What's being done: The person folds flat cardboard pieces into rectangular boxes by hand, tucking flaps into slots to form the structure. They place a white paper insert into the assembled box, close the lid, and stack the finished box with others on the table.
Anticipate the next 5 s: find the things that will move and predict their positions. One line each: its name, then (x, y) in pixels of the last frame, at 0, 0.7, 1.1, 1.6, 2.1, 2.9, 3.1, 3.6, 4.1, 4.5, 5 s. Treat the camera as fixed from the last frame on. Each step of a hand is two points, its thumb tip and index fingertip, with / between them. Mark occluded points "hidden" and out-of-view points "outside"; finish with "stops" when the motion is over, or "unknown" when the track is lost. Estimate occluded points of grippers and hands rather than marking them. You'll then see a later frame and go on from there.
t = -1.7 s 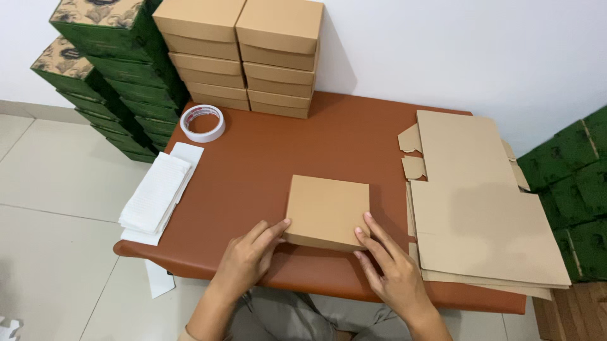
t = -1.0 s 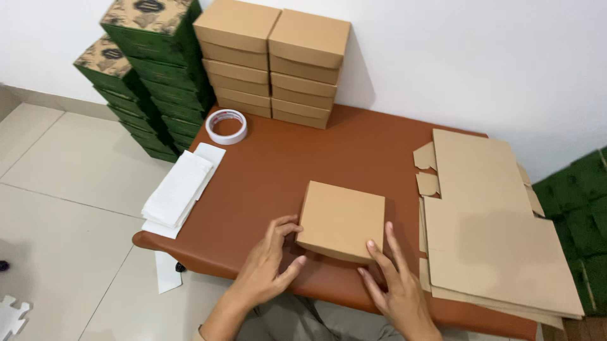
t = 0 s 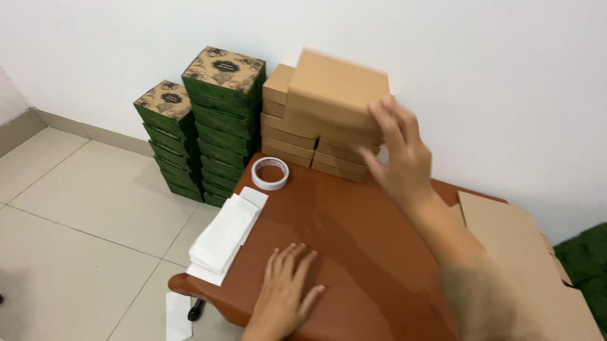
plain brown cardboard box: (337, 93) (302, 61) (304, 71) (304, 71) (304, 71) (304, 71) (304, 71) (304, 71) hidden hidden hidden
die-cut brown cardboard sheet: (517, 270) (517, 270) (517, 270) (517, 270) (517, 270) (520, 286) (511, 287) (498, 270) (382, 266) (387, 283) (381, 283)
left hand: (323, 286)/(316, 250) (320, 284)/(313, 257) (318, 289)/(320, 255) (344, 291)/(344, 253) (369, 304)/(377, 272) (366, 302)/(373, 269) (370, 302)/(376, 269) (369, 308)/(355, 261) (332, 330)/(344, 321) (354, 340)/outside (341, 321)/(333, 298)
right hand: (359, 144)/(375, 108) (315, 93)/(316, 64) (339, 169)/(354, 141) (394, 327)/(406, 291) (431, 323)/(434, 301) outside outside outside/(551, 336) outside/(390, 331) outside outside/(389, 325)

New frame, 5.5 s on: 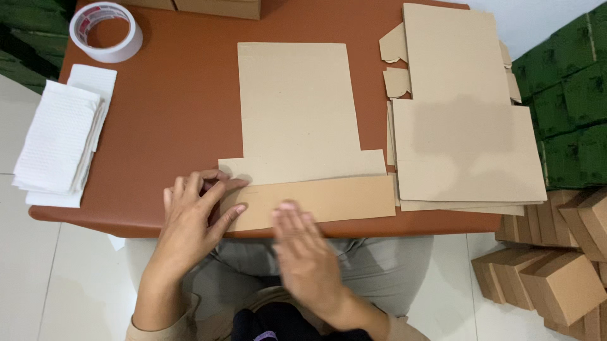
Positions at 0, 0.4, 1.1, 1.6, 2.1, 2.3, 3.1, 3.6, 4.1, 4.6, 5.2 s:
die-cut brown cardboard sheet: (302, 152) (304, 151) (302, 148) (302, 146) (300, 169) (293, 191) (295, 157) (292, 155) (291, 154) (292, 154) (257, 166)
left hand: (243, 208)/(244, 184) (228, 200)/(245, 190) (222, 194)/(231, 166) (240, 266)/(249, 188) (213, 240)/(243, 211) (195, 247)/(225, 238) (224, 169)/(196, 130) (206, 180)/(205, 135) (205, 181)/(207, 138) (228, 182)/(211, 140) (198, 187)/(188, 183)
right hand: (277, 247)/(277, 216) (358, 229)/(362, 201) (297, 215)/(295, 182) (344, 240)/(349, 195) (373, 248)/(348, 220) (382, 247)/(357, 238) (339, 175)/(350, 152) (240, 226)/(252, 170) (247, 180)/(256, 137) (332, 180)/(345, 142) (312, 229)/(294, 213)

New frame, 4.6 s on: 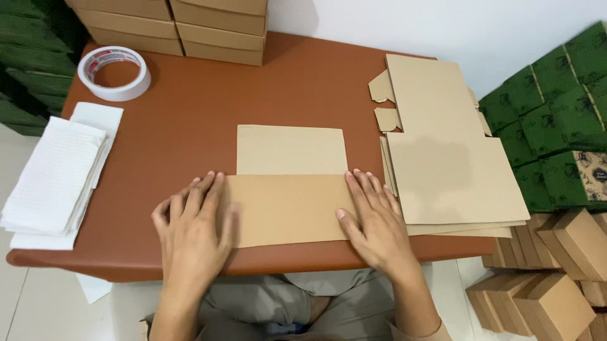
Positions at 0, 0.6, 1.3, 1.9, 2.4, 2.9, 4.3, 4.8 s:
die-cut brown cardboard sheet: (294, 188) (268, 207) (259, 198) (266, 187) (268, 180) (268, 175) (276, 204) (272, 173)
left hand: (239, 216)/(223, 174) (211, 221)/(202, 218) (169, 235)/(191, 211) (210, 191)/(137, 134) (264, 291)/(258, 280) (242, 260)/(243, 252) (227, 299)/(254, 279) (224, 223)/(212, 235)
right hand: (340, 211)/(349, 174) (332, 259)/(307, 244) (314, 300)/(314, 270) (312, 260)/(293, 252) (313, 270)/(307, 262) (303, 244)/(307, 241) (340, 272)/(318, 266) (315, 187)/(322, 189)

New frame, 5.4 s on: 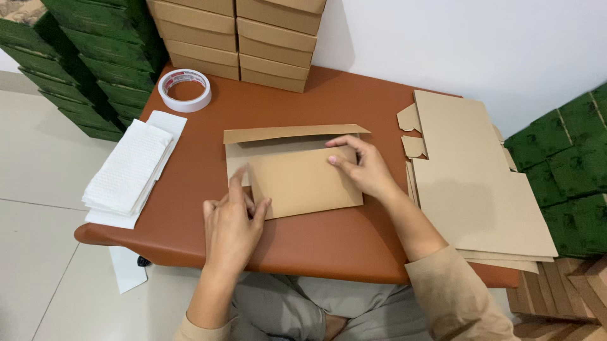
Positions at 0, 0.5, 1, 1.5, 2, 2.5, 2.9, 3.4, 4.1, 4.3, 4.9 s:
die-cut brown cardboard sheet: (299, 172) (292, 175) (294, 173) (297, 174) (311, 177) (331, 176) (314, 176) (337, 196) (351, 188) (355, 195) (343, 188)
left hand: (265, 203)/(245, 175) (257, 204)/(262, 188) (248, 206)/(254, 173) (243, 206)/(242, 168) (241, 229)/(256, 191) (280, 228)/(279, 226) (304, 235)/(291, 236) (309, 261)/(307, 233) (267, 223)/(269, 204) (268, 249)/(279, 238) (269, 232)/(258, 238)
right hand: (329, 162)/(327, 146) (317, 196)/(323, 161) (264, 201)/(263, 166) (336, 198)/(343, 153) (375, 183)/(376, 166) (409, 147)/(414, 116) (372, 139)/(369, 134) (391, 149)/(387, 145) (398, 217)/(398, 186) (303, 282)/(299, 241) (297, 227)/(302, 215)

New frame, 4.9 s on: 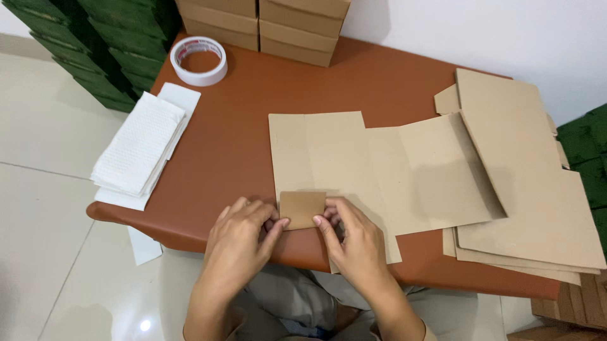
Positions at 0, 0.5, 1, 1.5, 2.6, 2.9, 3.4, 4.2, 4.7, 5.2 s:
die-cut brown cardboard sheet: (372, 180) (358, 162) (358, 165) (362, 168) (357, 161) (355, 159) (349, 172) (311, 188) stops
left hand: (286, 223)/(274, 228) (272, 211)/(288, 199) (276, 214)/(288, 200) (309, 213)/(310, 211) (312, 214)/(329, 200) (315, 200)/(318, 171) (304, 206)/(321, 199) (322, 250)/(324, 205) (319, 237)/(321, 221) (320, 241)/(333, 239)
right hand: (317, 219)/(323, 206) (322, 237)/(309, 218) (285, 247)/(278, 229) (356, 262)/(358, 220) (367, 223)/(357, 213) (329, 228)/(315, 219) (381, 255)/(386, 223) (348, 264)/(354, 230) (367, 245)/(362, 238) (364, 234)/(368, 225)

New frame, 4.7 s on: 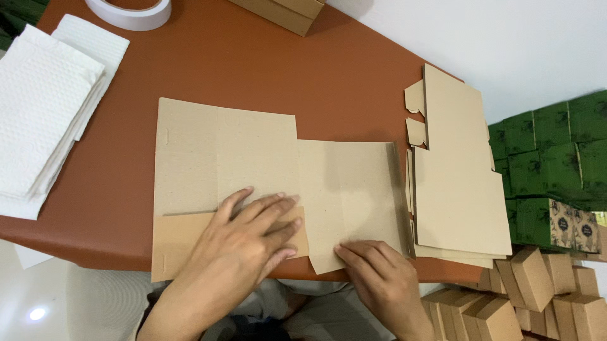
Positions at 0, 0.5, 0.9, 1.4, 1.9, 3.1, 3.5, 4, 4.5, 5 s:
die-cut brown cardboard sheet: (285, 189) (280, 189) (283, 189) (284, 190) (287, 190) (277, 179) stops
left hand: (297, 253)/(297, 232) (295, 255)/(308, 251) (302, 258)/(300, 248) (320, 263)/(312, 235) (308, 250)/(303, 244) (341, 274)/(328, 267) (344, 244)/(331, 247) (326, 242)/(336, 242) (326, 254)/(336, 234) (325, 254)/(325, 259)
right hand: (344, 258)/(339, 250) (337, 242)/(342, 232) (316, 267)/(311, 258) (362, 261)/(350, 246) (384, 284)/(400, 242) (382, 272)/(382, 257) (385, 251)/(386, 253) (392, 268)/(382, 257) (350, 273)/(341, 254) (388, 268)/(380, 256)

